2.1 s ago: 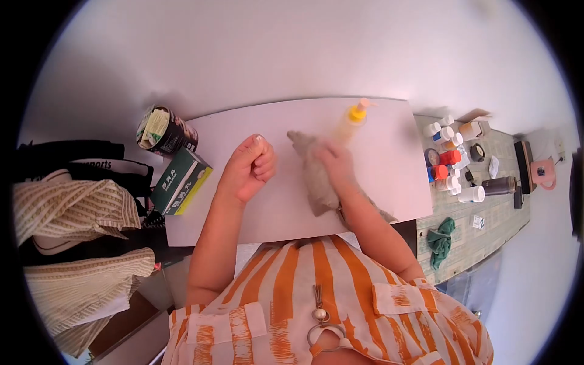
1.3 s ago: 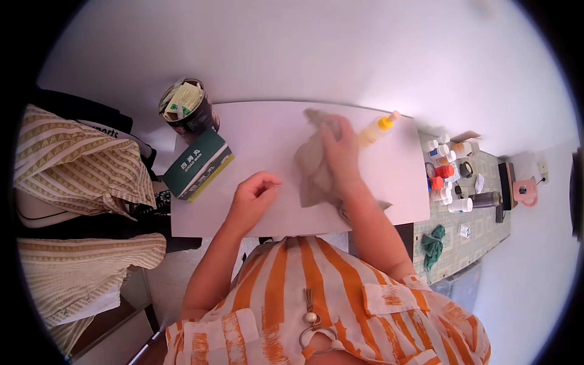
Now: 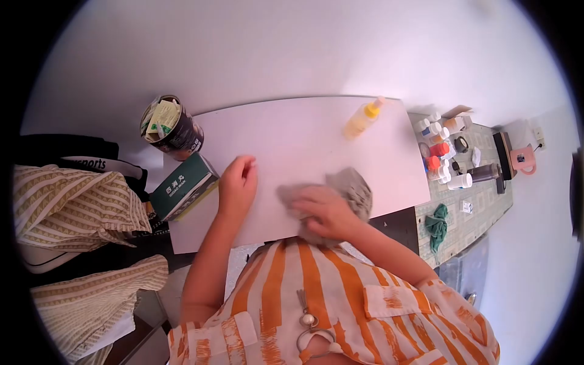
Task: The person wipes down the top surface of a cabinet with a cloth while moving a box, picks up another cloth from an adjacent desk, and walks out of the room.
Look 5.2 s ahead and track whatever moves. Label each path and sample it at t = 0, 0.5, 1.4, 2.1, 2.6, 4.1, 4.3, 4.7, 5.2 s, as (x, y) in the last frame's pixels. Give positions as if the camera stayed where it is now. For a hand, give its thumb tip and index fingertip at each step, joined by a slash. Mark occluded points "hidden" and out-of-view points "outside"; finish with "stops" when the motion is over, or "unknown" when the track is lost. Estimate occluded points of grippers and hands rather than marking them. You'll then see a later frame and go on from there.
grey-beige cloth: (336, 203) (384, 191) (385, 189) (384, 187) (381, 187) (337, 204) (374, 191) stops
left hand: (255, 167)/(253, 162) (276, 111)/(266, 114) (281, 119)/(272, 121) (311, 104)/(303, 107) (313, 158)/(303, 161) (318, 158)/(308, 158) (323, 149)/(313, 149) stops
right hand: (314, 217)/(300, 203) (377, 184)/(379, 167) (377, 183)/(379, 166) (376, 183)/(378, 166) (368, 177)/(370, 157) (349, 203)/(347, 190) (383, 182)/(385, 171) (384, 178)/(387, 167) (384, 177)/(387, 167)

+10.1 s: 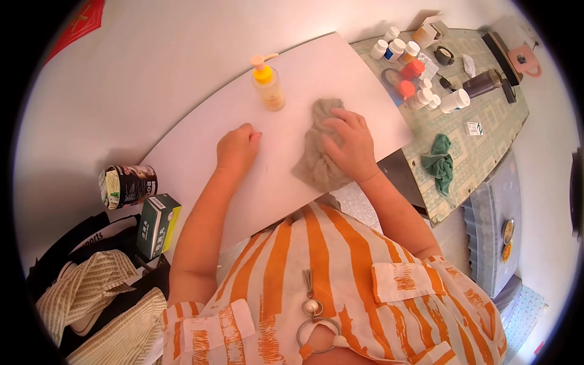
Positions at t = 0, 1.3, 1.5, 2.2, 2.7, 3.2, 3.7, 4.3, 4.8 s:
grey-beige cloth: hidden (320, 155) (316, 156) (205, 214) (213, 186) (194, 184) (251, 224) (322, 163) (320, 159)
dark green medicine box: (158, 225) (158, 225) (158, 225) (158, 225) (159, 243) (156, 242) (155, 241) (145, 240) (145, 240)
left hand: (256, 132)/(249, 138) (215, 182)/(213, 188) (210, 185)/(208, 191) (148, 273)/(143, 270) (162, 248)/(143, 236) (160, 248)/(141, 235) (156, 245)/(140, 236) (187, 139)/(182, 146) (186, 128)/(182, 134)

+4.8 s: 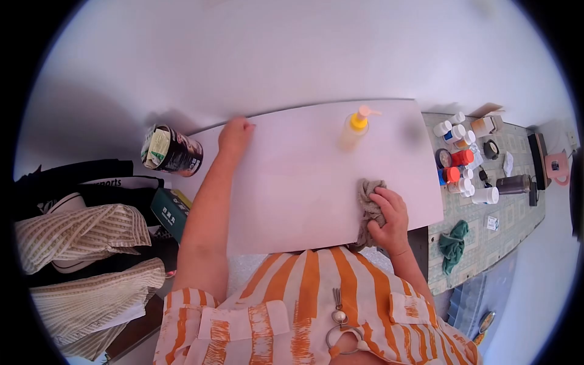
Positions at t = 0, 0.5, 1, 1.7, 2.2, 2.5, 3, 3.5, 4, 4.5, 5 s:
left hand: (252, 126)/(246, 129) (255, 123)/(248, 127) (253, 122)/(247, 126) (249, 128)/(242, 133) (244, 132)/(237, 137) (244, 133)/(238, 136) (245, 135)/(240, 138) (247, 134)/(243, 136) (244, 134)/(242, 134) (250, 138)/(249, 139) (255, 134)/(251, 135)

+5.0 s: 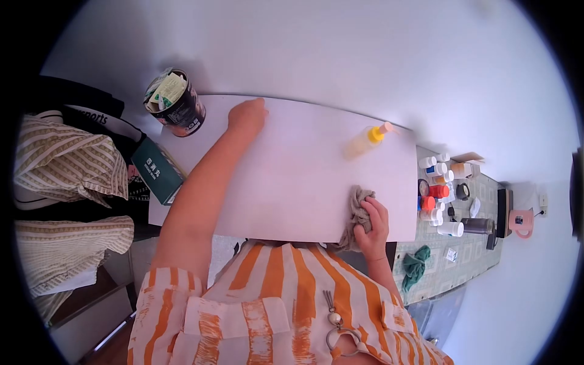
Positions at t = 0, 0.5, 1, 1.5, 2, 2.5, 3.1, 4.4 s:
grey-beige cloth: (359, 217) (359, 215) (381, 211) (384, 185) (381, 185) (370, 181) (383, 207) (362, 220)
left hand: (266, 114)/(261, 115) (275, 120)/(267, 120) (278, 119)/(269, 121) (279, 119)/(269, 122) (279, 119)/(269, 122) (279, 118)/(270, 120) (278, 118)/(269, 121) (319, 149)/(312, 147)
right hand: (363, 225)/(366, 203) (363, 224)/(369, 204) (390, 198)/(399, 184) (398, 148)/(402, 135) (399, 144)/(402, 138) (375, 140)/(378, 131) (399, 182)/(405, 168) (360, 228)/(367, 211)

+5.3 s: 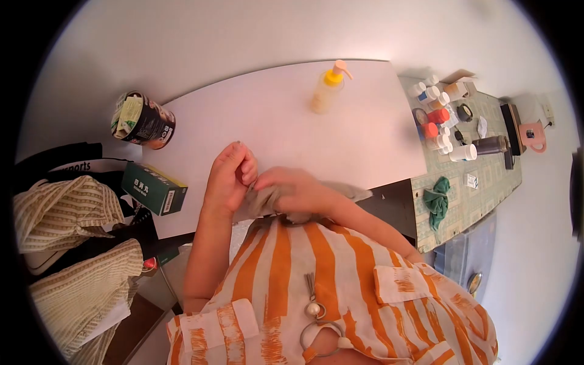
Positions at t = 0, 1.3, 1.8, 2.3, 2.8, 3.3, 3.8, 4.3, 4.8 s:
grey-beige cloth: (274, 203) (313, 195) (349, 232) (449, 252) (415, 241) (377, 315) outside outside outside
green cloth: (436, 202) (436, 202) (436, 202) (436, 202) (437, 204) (442, 250) (386, 343) outside outside
left hand: (243, 145)/(244, 160) (296, 187)/(306, 179) (326, 218)/(333, 213) (410, 219)/(419, 212) (429, 210)/(444, 202) (438, 266)/(447, 254) (394, 357)/(391, 352) outside outside
right hand: (285, 200)/(265, 186) (323, 191)/(322, 184) (360, 224)/(354, 213) (462, 242)/(462, 232) (415, 243)/(419, 236) (388, 314)/(391, 307) outside outside outside

